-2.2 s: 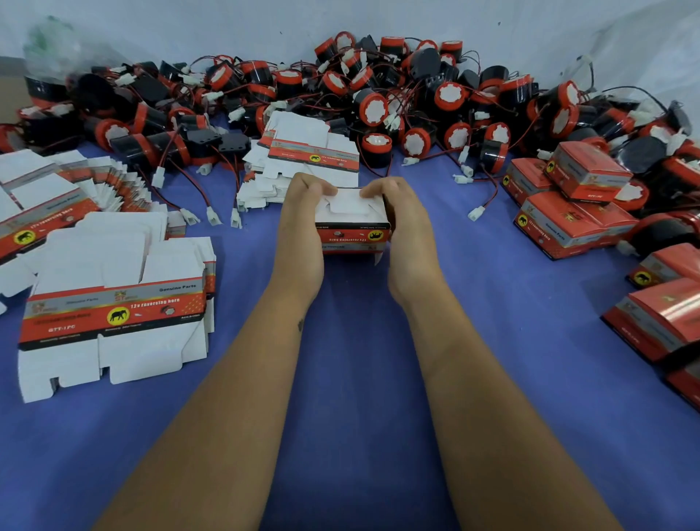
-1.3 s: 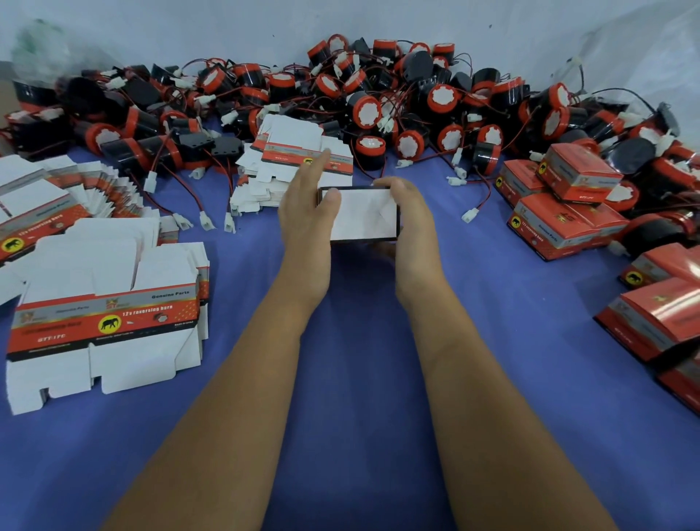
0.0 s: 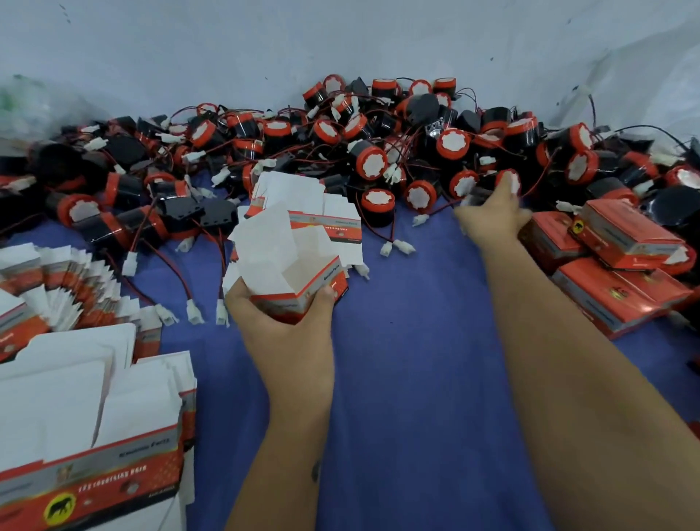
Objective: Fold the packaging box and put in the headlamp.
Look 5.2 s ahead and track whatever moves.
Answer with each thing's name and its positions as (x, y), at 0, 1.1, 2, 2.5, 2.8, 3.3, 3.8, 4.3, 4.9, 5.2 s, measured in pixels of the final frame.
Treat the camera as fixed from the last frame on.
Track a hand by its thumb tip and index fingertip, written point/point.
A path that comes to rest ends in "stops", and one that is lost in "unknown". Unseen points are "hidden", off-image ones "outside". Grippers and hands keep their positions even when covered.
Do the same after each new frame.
red cardboard packaging box: (293, 274) (277, 268) (297, 275) (369, 304) (314, 291) (351, 289) (347, 299) (350, 304) (368, 332) (365, 334)
red and black wired round unit: (494, 192) (406, 239) (399, 300) (481, 255) (423, 289) (455, 266) (395, 299) (348, 312) (351, 310) (351, 321)
flat red and white carton: (317, 222) (339, 232) (187, 287) stops
left hand: (328, 281)/(260, 261) (306, 271)/(250, 269) (331, 289)/(266, 269) (375, 327)/(342, 279) (340, 307)/(291, 276) (324, 295)/(355, 278) (382, 338)/(343, 294) (356, 307)/(331, 255) (344, 302)/(357, 279) (346, 302)/(353, 288)
right hand: (460, 208)/(500, 177) (400, 241)/(389, 221) (382, 322)/(401, 277) (463, 263)/(499, 239) (409, 305)/(432, 262) (472, 259)/(452, 271) (366, 314)/(410, 262) (356, 306)/(352, 300) (443, 249)/(428, 243) (441, 244)/(432, 233)

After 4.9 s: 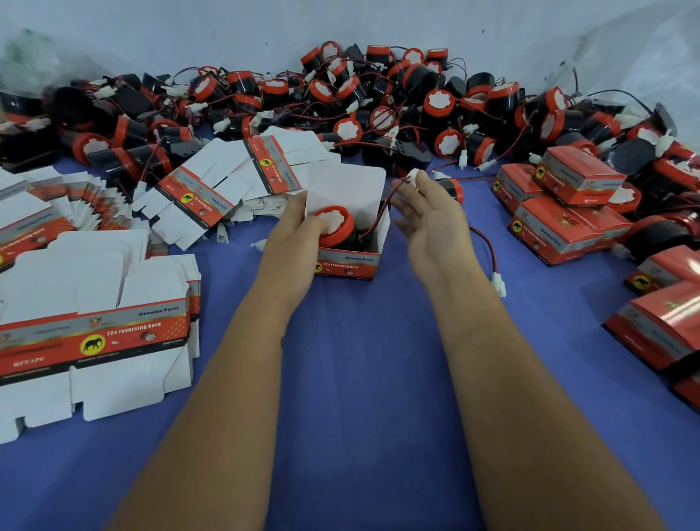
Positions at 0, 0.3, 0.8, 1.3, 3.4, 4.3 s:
left hand: (329, 216)/(339, 191) (330, 215)/(336, 199) (338, 221)/(332, 199) (340, 220)/(328, 196) (340, 233)/(347, 202) (328, 227)/(343, 202)
right hand: (416, 175)/(405, 174) (411, 162)/(403, 152) (407, 152)/(357, 187) (357, 217)/(355, 188) (362, 226)/(357, 220) (356, 226)/(354, 207)

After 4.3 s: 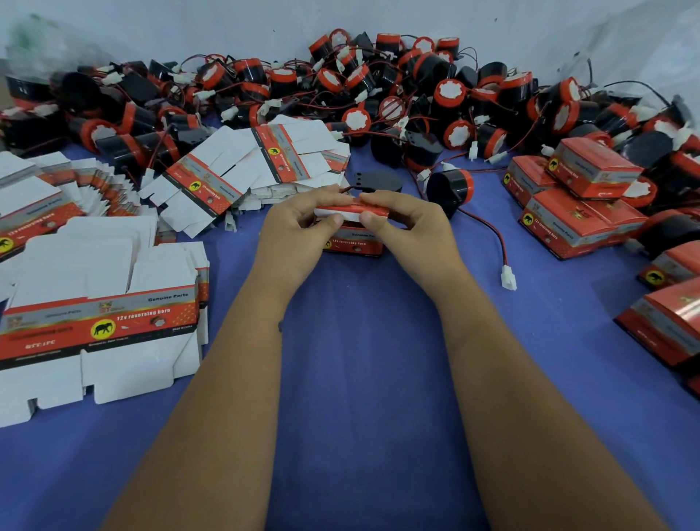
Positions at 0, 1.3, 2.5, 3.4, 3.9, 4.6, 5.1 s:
red cardboard packaging box: (352, 227) (395, 243) (609, 263) (588, 261) stops
red cardboard packaging box: (280, 152) (280, 152) (280, 152) (300, 161) (338, 150) (319, 180) (333, 177)
red and black wired round unit: (448, 188) (454, 186) (462, 182) stops
left hand: (337, 216)/(353, 191) (380, 219)/(391, 222) (349, 233)/(379, 230) (303, 211)/(302, 174) (284, 176)/(298, 175) (279, 165)/(282, 134) (332, 160)/(283, 122)
right hand: (366, 215)/(363, 196) (451, 181)/(451, 200) (530, 230)/(526, 228) (387, 222)/(379, 226) (366, 213)/(403, 150) (381, 226)/(361, 213) (386, 211)/(378, 221)

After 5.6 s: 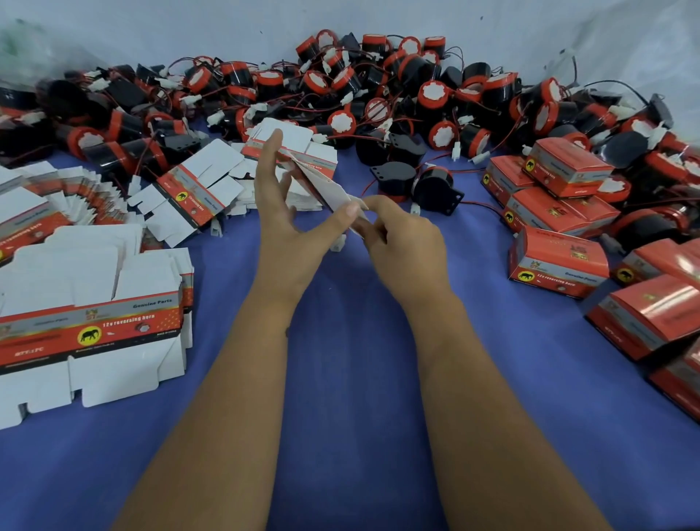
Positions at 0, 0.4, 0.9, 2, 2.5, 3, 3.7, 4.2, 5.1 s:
red cardboard packaging box: (323, 189) (372, 182) (327, 196) (338, 183) (347, 178) (334, 176) (342, 211) (352, 217) (349, 220)
left hand: (352, 203)/(282, 137) (400, 247)/(372, 175) (392, 255)/(326, 137) (355, 241)/(351, 171) (322, 206)/(334, 154) (310, 201)/(338, 162) (301, 173)/(331, 171) (344, 197)/(331, 170) (322, 200)/(328, 171)
right hand: (359, 216)/(359, 208) (376, 218)/(369, 209) (361, 239)/(339, 217) (352, 234)/(357, 196) (358, 226)/(333, 210) (409, 222)/(404, 190) (340, 191)/(352, 177) (360, 194)/(362, 179) (366, 193)/(354, 170)

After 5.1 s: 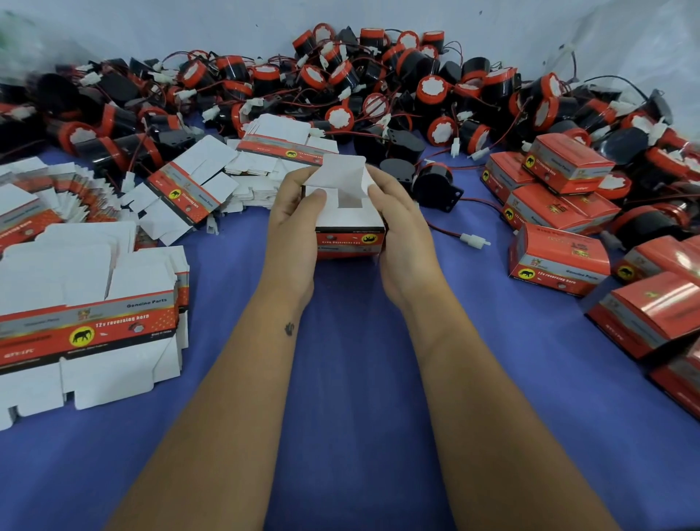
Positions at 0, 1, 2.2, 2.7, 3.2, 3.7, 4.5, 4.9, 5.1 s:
red cardboard packaging box: (348, 217) (340, 222) (297, 178) (291, 177) (284, 182) (324, 207) (322, 210) (324, 210) (327, 215)
red and black wired round unit: (397, 172) (397, 172) (392, 172) (359, 186) (360, 194) (391, 173) (322, 210) (314, 211) (317, 214)
left hand: (320, 196)/(326, 167) (316, 202)/(320, 177) (318, 197)/(279, 179) (314, 196)/(275, 180) (310, 194)/(259, 177) (333, 217)/(299, 184) (330, 204)/(310, 190) (314, 211)/(296, 183) (321, 210)/(313, 182)
right hand: (365, 190)/(352, 165) (355, 208)/(352, 186) (391, 159)/(416, 149) (370, 202)/(366, 176) (344, 199)/(370, 170) (394, 203)/(396, 153) (342, 211)/(341, 219) (394, 182)/(386, 189) (398, 184)/(367, 173)

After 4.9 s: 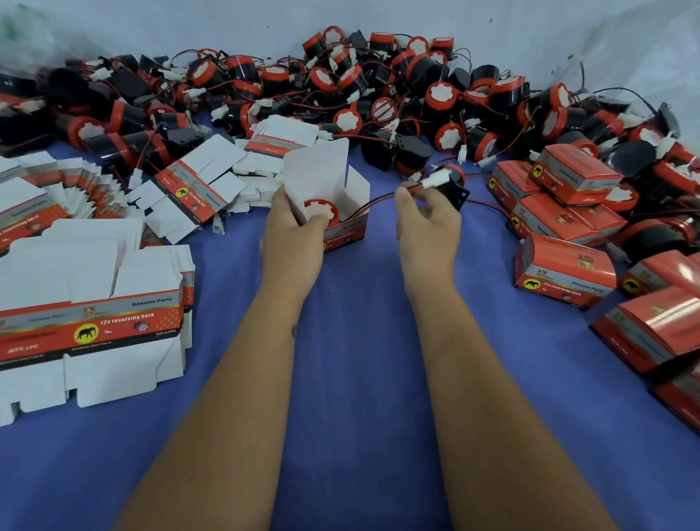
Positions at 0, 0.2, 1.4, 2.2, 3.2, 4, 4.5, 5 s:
red cardboard packaging box: (330, 214) (334, 218) (347, 231) (351, 231) (352, 231) (351, 229) stops
red and black wired round unit: (320, 214) (324, 217) (335, 225) (338, 225) (349, 225) hidden hidden hidden
left hand: (320, 214)/(304, 186) (328, 213)/(321, 185) (344, 220)/(347, 194) (355, 200)/(341, 194) (328, 218)/(334, 187) (325, 215)/(341, 197) (320, 225)/(340, 188) (330, 218)/(326, 199)
right hand: (402, 188)/(394, 195) (407, 191)/(377, 178) (361, 209)/(370, 176) (360, 221)/(361, 201) (367, 221)/(368, 193) (364, 228)/(360, 210) (352, 227)/(357, 203) (359, 210)/(360, 194)

